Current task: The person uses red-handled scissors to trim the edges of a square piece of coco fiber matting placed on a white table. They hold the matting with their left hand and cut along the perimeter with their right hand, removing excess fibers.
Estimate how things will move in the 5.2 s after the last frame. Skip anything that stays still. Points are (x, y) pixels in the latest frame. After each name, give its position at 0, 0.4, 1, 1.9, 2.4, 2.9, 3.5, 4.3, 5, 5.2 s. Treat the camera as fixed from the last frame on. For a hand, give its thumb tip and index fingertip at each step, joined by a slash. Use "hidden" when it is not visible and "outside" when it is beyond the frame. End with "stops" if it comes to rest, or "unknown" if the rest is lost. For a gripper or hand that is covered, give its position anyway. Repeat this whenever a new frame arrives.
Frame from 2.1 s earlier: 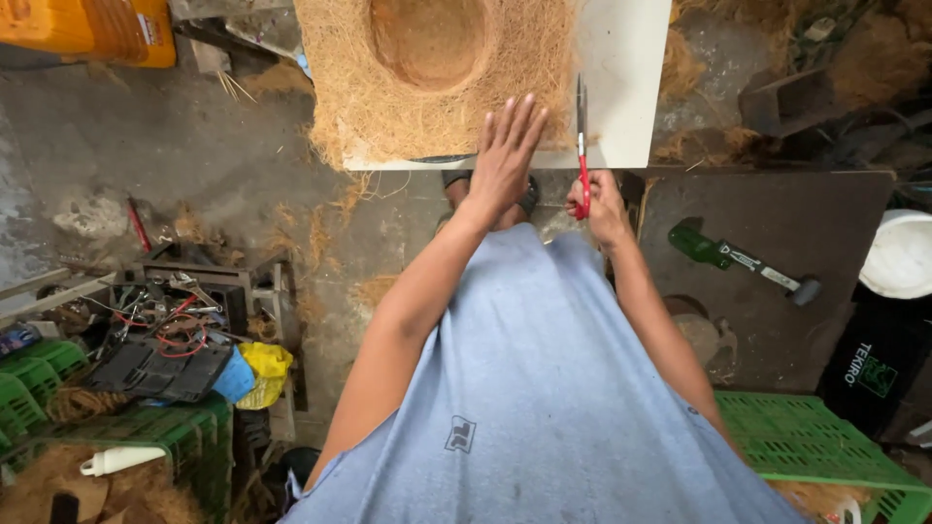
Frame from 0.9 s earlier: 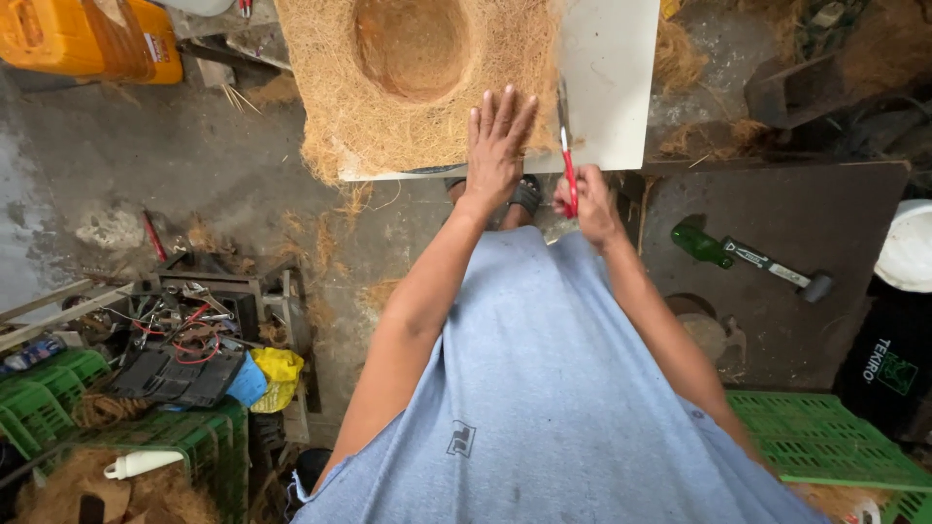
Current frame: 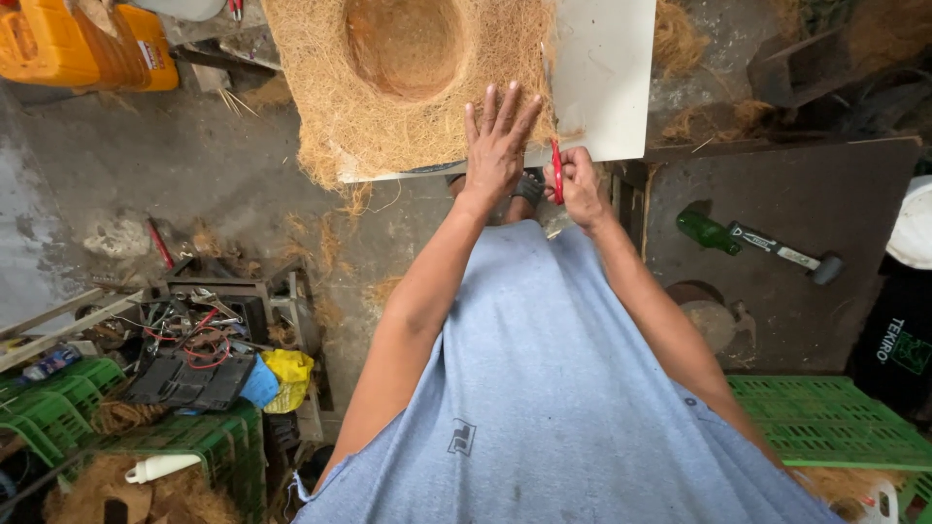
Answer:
red-handled scissors: (555, 140) (555, 142) (553, 139) (567, 186) (560, 166) (560, 166) (560, 205) (573, 219) (558, 171) (571, 207)
left hand: (521, 134)/(538, 99) (517, 137)/(532, 95) (515, 134)/(535, 95) (503, 139)/(540, 96) (504, 137)/(545, 104) (509, 137)/(545, 106) (516, 133)/(538, 101) stops
right hand: (550, 171)/(555, 164) (551, 177)/(553, 172) (548, 179)/(553, 173) (562, 225)/(570, 218) (557, 203)/(563, 199) (560, 199)/(564, 199) (559, 241)/(566, 237) (572, 254)/(580, 249) (561, 200)/(563, 202) (572, 240)/(577, 237)

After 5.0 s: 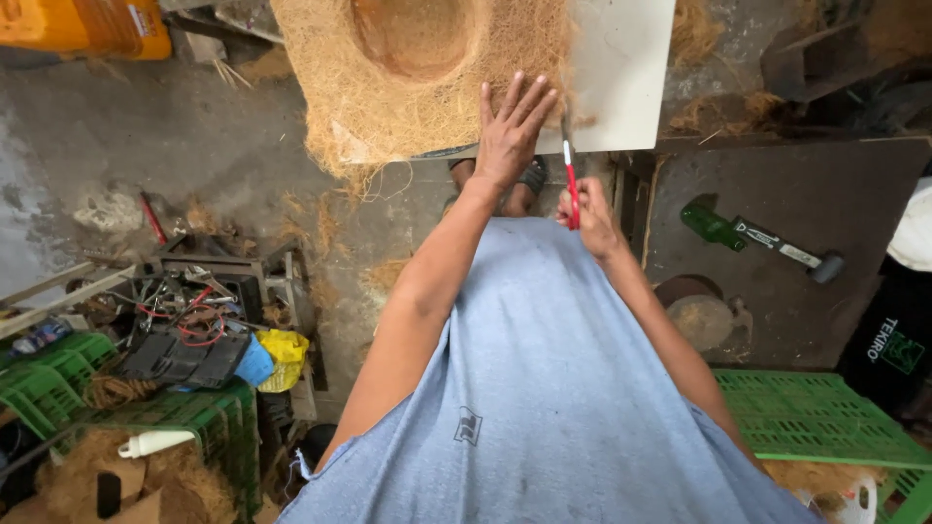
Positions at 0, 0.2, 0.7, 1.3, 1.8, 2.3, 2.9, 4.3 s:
red-handled scissors: (568, 160) (579, 197) (569, 161) (566, 154) (564, 152) (564, 147) (562, 125) (560, 94)
square coco fiber mat with bowl recess: (422, 48) (423, 44) (422, 46) (422, 49) (420, 51) (421, 49) (421, 42) (421, 21)
left hand: (523, 116)/(555, 90) (526, 115)/(557, 90) (521, 117)/(557, 92) (525, 118)/(556, 95) (533, 117)/(556, 96) (535, 118)/(554, 98) (536, 123)/(553, 101) (542, 126)/(555, 104)
right hand: (570, 191)/(571, 192) (578, 231)/(583, 228) (560, 199)/(572, 193) (560, 190)/(567, 183) (554, 192)/(568, 183) (553, 186)/(565, 179) (549, 161)/(562, 156) (545, 132)/(557, 129)

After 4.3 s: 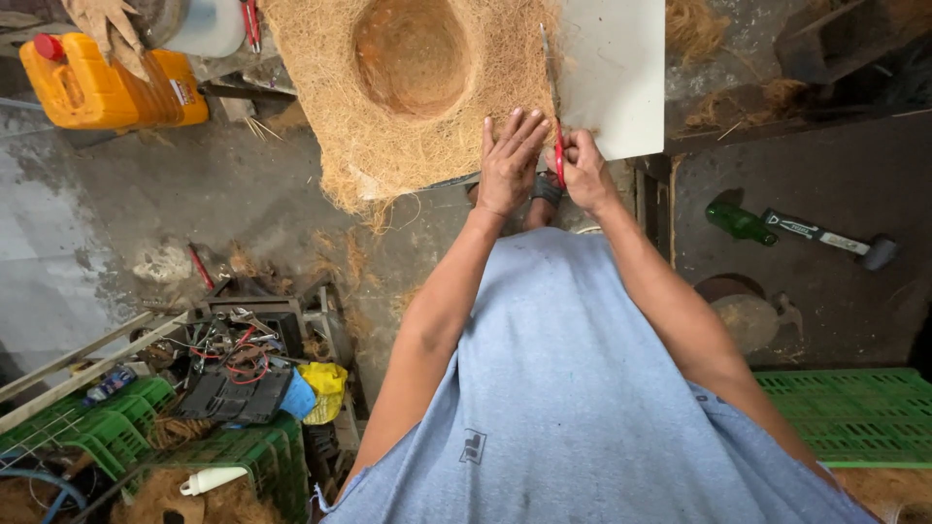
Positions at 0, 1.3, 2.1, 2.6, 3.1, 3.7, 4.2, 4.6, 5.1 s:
red-handled scissors: (556, 114) (554, 119) (549, 92) (550, 95) (550, 96) (549, 68) (552, 68) (550, 66) (547, 50)
left hand: (540, 146)/(550, 125) (489, 92)/(465, 63) (490, 97)/(469, 67) stops
right hand: (545, 151)/(558, 146) (544, 155)/(559, 151) (542, 133)/(555, 132) (535, 132)/(551, 128) (535, 135)/(553, 129) (534, 103)/(551, 107) (541, 105)/(556, 105) (542, 103)/(555, 103) (539, 83)/(550, 84)

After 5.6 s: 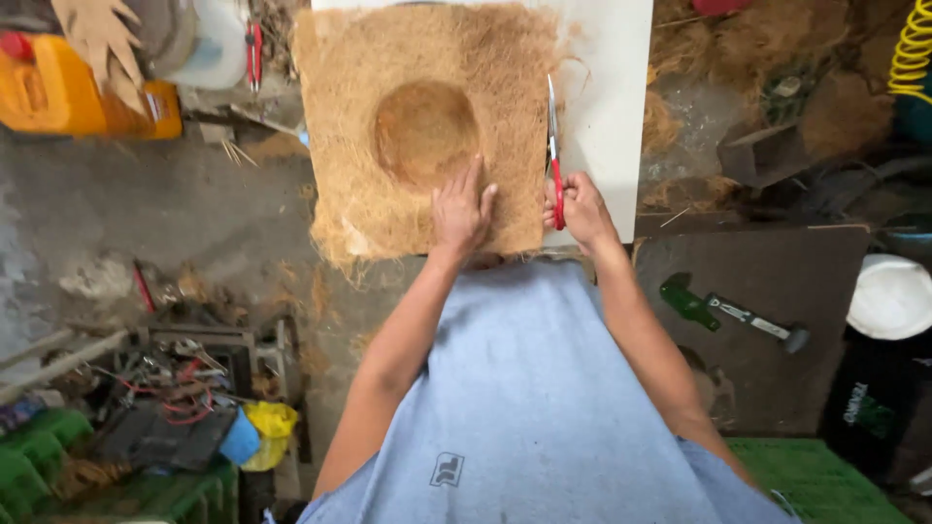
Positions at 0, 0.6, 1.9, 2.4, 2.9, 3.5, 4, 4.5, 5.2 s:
red-handled scissors: (553, 156) (543, 134) (541, 131) (539, 132) (541, 103) (545, 112) (548, 86) (552, 87) (608, 167)
left hand: (494, 188)/(481, 158) (490, 186)/(477, 155) (492, 187)/(478, 156) (491, 186)/(478, 156) (492, 187)/(479, 156) (494, 190)/(481, 159) (493, 190)/(480, 160) (495, 191)/(482, 162) (388, 211)/(361, 189)
right hand: (545, 183)/(552, 188) (532, 162)/(541, 167) (527, 158)/(538, 165) (525, 160)/(539, 165) (526, 129)/(538, 139) (533, 143)/(544, 147) (541, 111)/(548, 121) (539, 113)/(552, 120) (595, 197)/(614, 192)

